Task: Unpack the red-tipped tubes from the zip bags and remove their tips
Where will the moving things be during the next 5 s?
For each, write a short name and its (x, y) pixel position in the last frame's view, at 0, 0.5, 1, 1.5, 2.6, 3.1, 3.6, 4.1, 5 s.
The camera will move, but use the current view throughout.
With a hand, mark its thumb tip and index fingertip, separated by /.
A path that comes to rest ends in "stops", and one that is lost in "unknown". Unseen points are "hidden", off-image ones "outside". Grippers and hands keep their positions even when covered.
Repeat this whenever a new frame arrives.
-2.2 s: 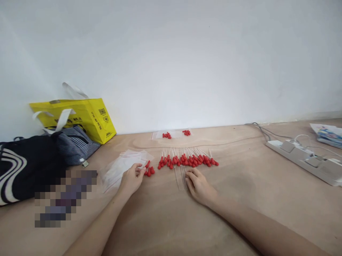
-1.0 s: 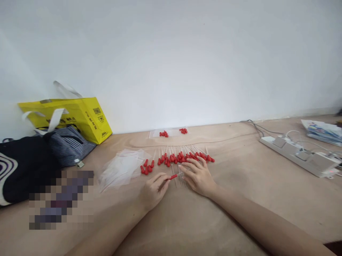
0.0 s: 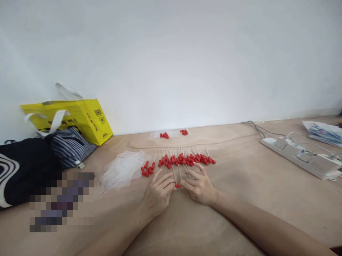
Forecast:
red rubber tip: (177, 186) (176, 186) (146, 168) (146, 165) hidden hidden hidden hidden hidden
clear glass tube: (183, 186) (183, 185) (181, 167) (180, 173) hidden hidden hidden hidden hidden
red rubber tip: hidden hidden hidden (153, 166) (151, 162) (172, 182) (176, 183) (176, 187) (170, 184)
clear glass tube: hidden hidden hidden (154, 156) (153, 153) (181, 179) (183, 182) (182, 185) (181, 184)
left hand: (174, 186)/(178, 189) (169, 185)/(174, 188) (147, 172)/(150, 165) (143, 169)/(140, 167) (150, 162)/(147, 166) (168, 184)/(169, 185) (174, 186)/(177, 181) (172, 186)/(176, 188) (162, 183)/(170, 184)
right hand: (186, 184)/(180, 185) (187, 182)/(183, 184) (191, 176)/(181, 170) (185, 176)/(181, 178) (191, 173)/(189, 175) (187, 183)/(183, 175) (184, 182)/(179, 181) (183, 185)/(182, 186) (187, 183)/(185, 185)

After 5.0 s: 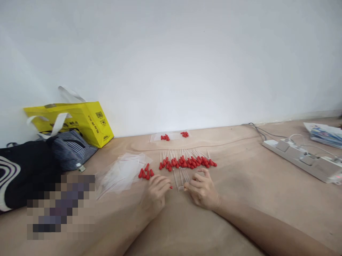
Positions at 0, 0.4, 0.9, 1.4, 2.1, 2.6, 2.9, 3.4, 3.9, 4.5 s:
red rubber tip: (171, 188) (143, 172) hidden hidden hidden hidden hidden hidden hidden hidden
clear glass tube: (182, 188) (189, 173) (189, 179) hidden hidden hidden hidden hidden hidden hidden
red rubber tip: (160, 166) (160, 166) (160, 166) (159, 165) (175, 184) (177, 186) (178, 188) (177, 188) (167, 183) (142, 171)
clear glass tube: hidden hidden hidden (166, 156) (183, 182) (184, 185) (184, 187) (183, 188) (187, 181) (189, 174)
left hand: (163, 187)/(171, 188) (144, 173)/(147, 167) (162, 167)/(157, 165) (158, 167)/(157, 169) (174, 187)/(176, 183) (175, 185)/(177, 188) (173, 186)/(176, 191) (171, 187)/(177, 191) (164, 182)/(168, 184) (148, 169)/(145, 167)
right hand: (188, 187)/(187, 188) (196, 179)/(188, 170) (191, 179)/(185, 176) (193, 177)/(188, 169) (184, 182)/(177, 182) (183, 185)/(181, 187) (183, 186)/(183, 189) (184, 187)/(183, 189) (189, 181)/(186, 182) (192, 177)/(187, 178)

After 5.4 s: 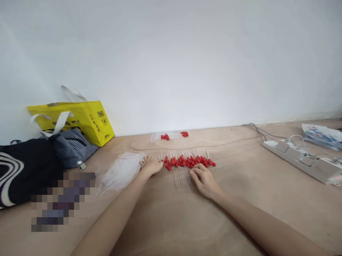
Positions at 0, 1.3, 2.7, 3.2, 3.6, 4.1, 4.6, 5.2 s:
red rubber tip: (162, 163) (173, 184) (146, 162) hidden hidden hidden hidden hidden
clear glass tube: (161, 155) (180, 184) (177, 170) (174, 174) hidden hidden hidden hidden
red rubber tip: hidden (158, 164) (158, 164) (158, 164) (158, 162) (165, 177) (175, 183) (175, 187)
clear glass tube: hidden (158, 155) (158, 155) (158, 155) (157, 155) (174, 171) (182, 182) (181, 186)
left hand: (161, 161)/(156, 163) (173, 185)/(177, 183) (147, 164)/(147, 159) (160, 165)/(156, 164) (160, 162)/(158, 161) (161, 179)/(161, 179) (173, 185)/(176, 181) (175, 187)/(177, 189)
right hand: (192, 172)/(189, 177) (181, 186)/(175, 180) (184, 177)/(175, 175) (176, 183)/(173, 183) (182, 179)/(177, 180) (186, 180)/(181, 168) (181, 181)/(180, 182) (183, 185)/(181, 188)

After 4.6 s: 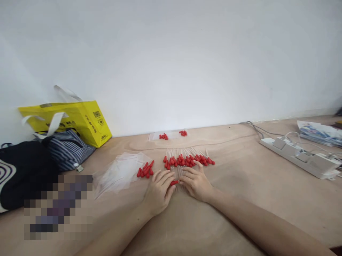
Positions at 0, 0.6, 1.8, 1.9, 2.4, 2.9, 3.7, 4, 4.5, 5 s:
clear glass tube: (182, 182) (180, 186) (171, 174) (170, 176) hidden hidden hidden hidden hidden hidden
red rubber tip: hidden hidden hidden hidden (158, 159) (163, 181) (174, 180) (175, 183) (170, 181) (147, 175)
clear glass tube: hidden hidden hidden hidden (161, 150) (172, 171) (182, 179) (182, 183) (181, 181) (176, 174)
left hand: (173, 185)/(176, 181) (174, 187)/(177, 188) (161, 160)/(160, 159) (163, 158)/(161, 160) (159, 158)/(157, 162) (163, 181)/(162, 186) (172, 182)/(175, 179) (170, 183)/(174, 185) (165, 183)/(171, 183) (155, 178)/(150, 176)
right hand: (180, 181)/(179, 182) (182, 184)/(180, 187) (175, 180)/(172, 183) (172, 182)/(171, 184) (178, 179)/(176, 178) (183, 183)/(177, 173) (178, 179)/(176, 177) (180, 181)/(180, 183) (182, 180)/(182, 181) (182, 179)/(172, 174)

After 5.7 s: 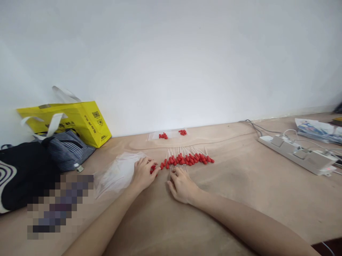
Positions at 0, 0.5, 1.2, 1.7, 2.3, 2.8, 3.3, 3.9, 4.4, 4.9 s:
red rubber tip: (162, 166) (164, 171) (168, 180) (174, 184) (167, 182) (145, 173) hidden hidden hidden hidden
red rubber tip: hidden hidden hidden hidden hidden hidden hidden hidden (158, 159) (166, 177)
clear glass tube: hidden hidden hidden hidden hidden hidden hidden hidden (163, 154) (175, 176)
left hand: (159, 168)/(157, 167) (167, 159)/(163, 165) (166, 182)/(166, 184) (172, 184)/(175, 184) (162, 182)/(165, 185) (146, 175)/(149, 169) (150, 181)/(146, 179) (167, 167)/(169, 161) (160, 159)/(161, 160) (162, 180)/(163, 179)
right hand: (169, 182)/(169, 179) (185, 176)/(183, 176) (179, 182)/(173, 176) (180, 181)/(177, 182) (183, 179)/(182, 181) (184, 177)/(174, 173) (172, 183)/(174, 184) (186, 176)/(186, 178) (187, 175)/(186, 178) (179, 182)/(174, 173)

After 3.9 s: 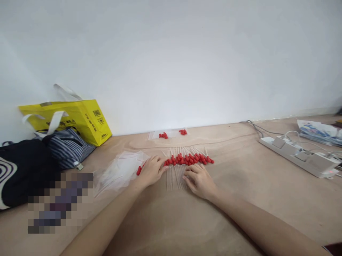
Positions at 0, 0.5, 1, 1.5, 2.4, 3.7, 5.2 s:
red rubber tip: hidden (158, 158) (165, 177) (171, 181) (165, 182) (144, 172) hidden
clear glass tube: hidden (162, 153) (174, 176) (178, 181) (178, 181) (173, 178) hidden
left hand: (166, 166)/(168, 161) (160, 159)/(160, 159) (161, 180)/(162, 179) (170, 183)/(173, 179) (162, 182)/(165, 185) (151, 169)/(149, 170) (158, 173)/(158, 176)
right hand: (185, 176)/(185, 178) (186, 175)/(186, 178) (178, 182)/(173, 173) (178, 180)/(175, 181) (181, 179)/(181, 182) (169, 186)/(175, 183) (177, 180)/(174, 169)

